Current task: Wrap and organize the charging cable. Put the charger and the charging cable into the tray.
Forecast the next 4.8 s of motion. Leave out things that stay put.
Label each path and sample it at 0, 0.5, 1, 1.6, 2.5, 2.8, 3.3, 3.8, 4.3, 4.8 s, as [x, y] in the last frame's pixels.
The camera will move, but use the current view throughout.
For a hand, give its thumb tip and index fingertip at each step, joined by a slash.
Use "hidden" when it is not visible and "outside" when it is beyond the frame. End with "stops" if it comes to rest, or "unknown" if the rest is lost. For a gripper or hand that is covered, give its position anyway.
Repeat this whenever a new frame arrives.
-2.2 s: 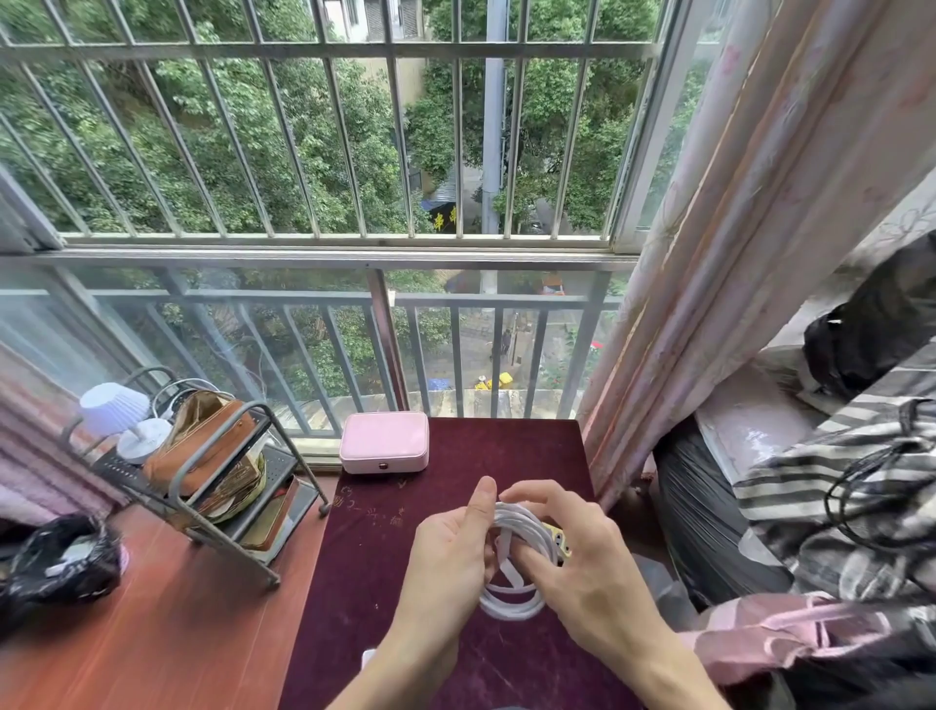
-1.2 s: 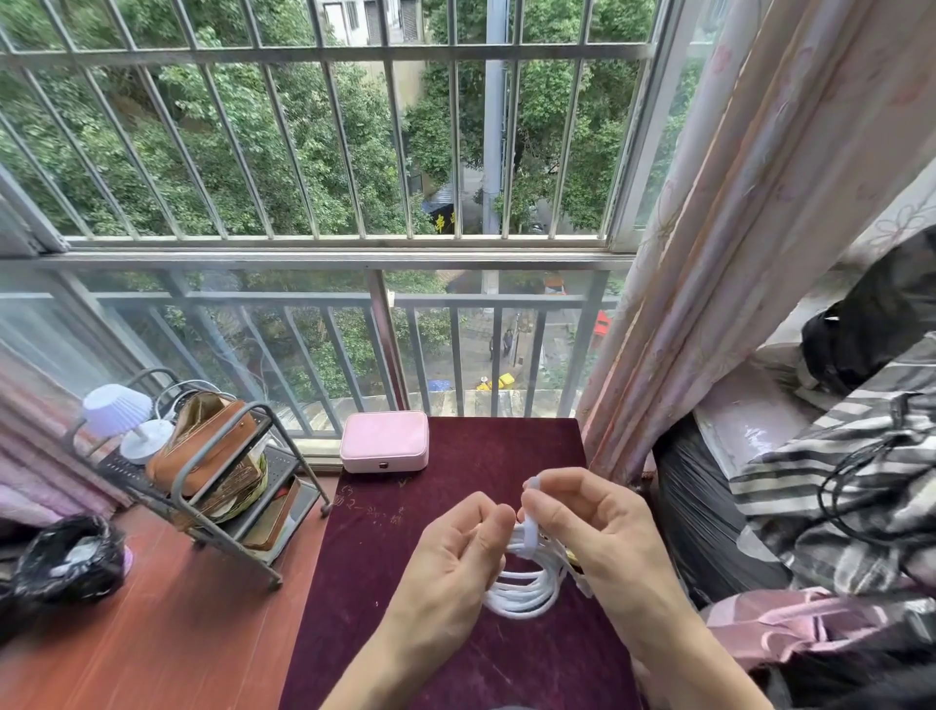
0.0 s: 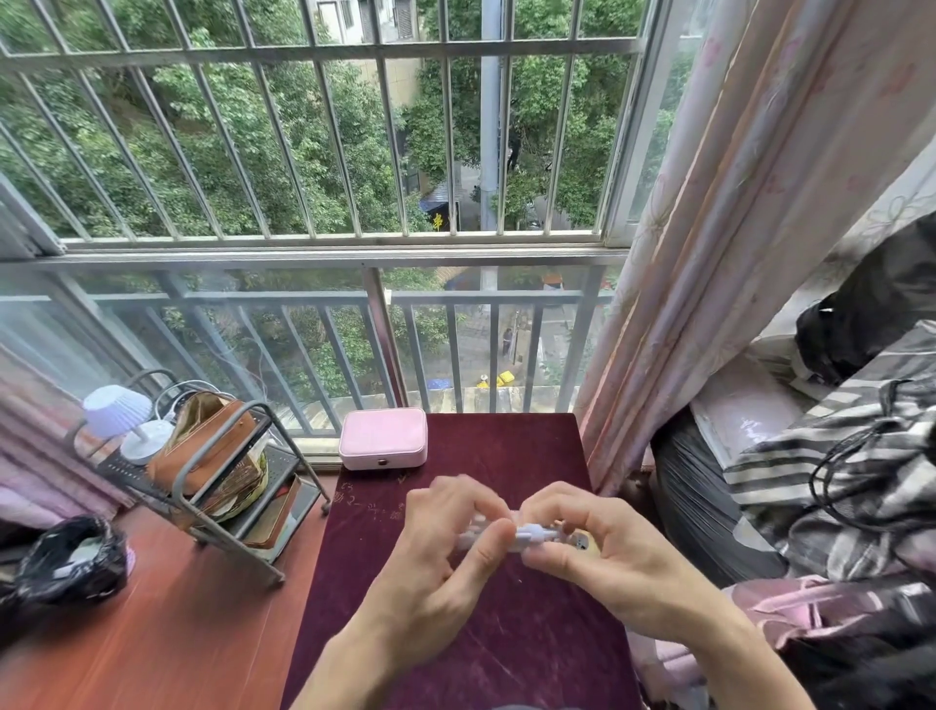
coiled white charging cable: [521, 536] [511, 515] [501, 518] [510, 574] [529, 695] [529, 658] [497, 618] outside outside outside
small white charger plug: [370, 632] [370, 632] [370, 632] [370, 632] [380, 654] [386, 650] outside outside outside outside
left hand: [510, 527]/[510, 526] [493, 522]/[499, 545] [481, 520]/[491, 545] [488, 574]/[492, 605] [393, 648]/[366, 653] [402, 647]/[383, 648] outside outside outside outside
right hand: [520, 549]/[517, 548] [508, 584]/[508, 553] [500, 576]/[499, 533] [520, 564]/[530, 601] [536, 695]/outside [536, 660]/[537, 678] [505, 617]/[510, 636] outside outside outside

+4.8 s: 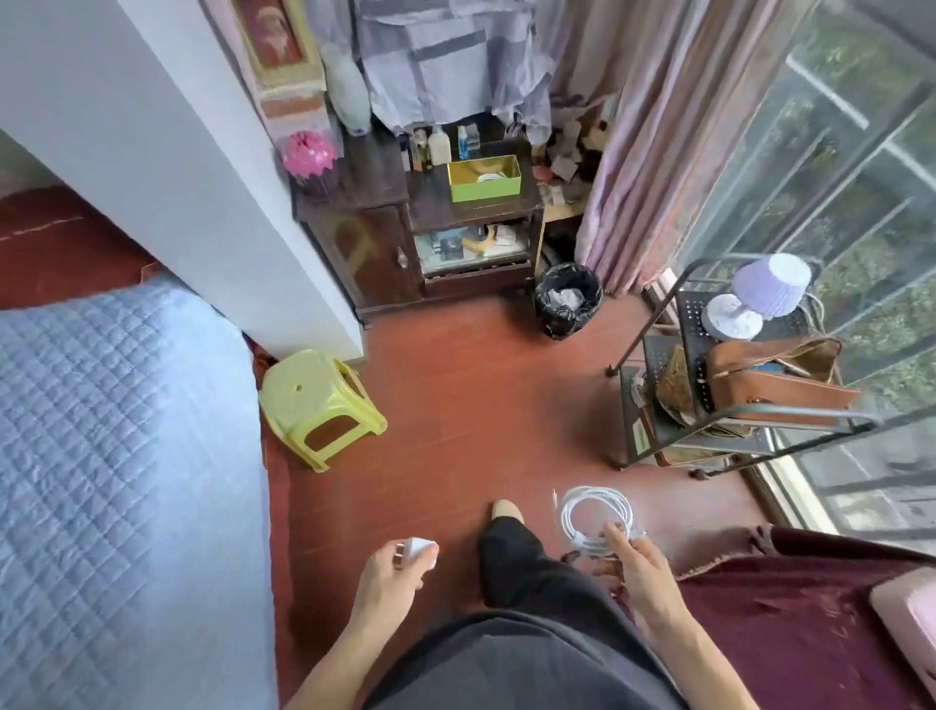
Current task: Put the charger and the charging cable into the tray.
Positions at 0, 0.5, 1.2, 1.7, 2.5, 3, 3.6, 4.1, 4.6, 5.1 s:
coiled white charging cable: [597, 520] [549, 352] [536, 229] [536, 150] [507, 131] [500, 154] [491, 182] [491, 181] [492, 172] [492, 172]
small white charger plug: [418, 550] [402, 390] [423, 216] [437, 163] [432, 125] [443, 149] [447, 151] [453, 154] [464, 157] [465, 180]
left hand: [432, 551]/[430, 562] [414, 381]/[407, 397] [433, 206]/[429, 221] [448, 148]/[441, 164] [440, 120]/[435, 132] [450, 149]/[446, 154] [453, 152]/[449, 154] [457, 153]/[452, 159] [471, 150]/[467, 160] [470, 175]/[462, 179]
right hand: [602, 530]/[596, 545] [556, 356]/[551, 372] [540, 231]/[533, 249] [540, 154]/[534, 165] [509, 130]/[518, 138] [501, 155]/[508, 157] [495, 176]/[508, 183] [497, 180]/[511, 177] [517, 185]/[514, 183] [521, 202]/[519, 207]

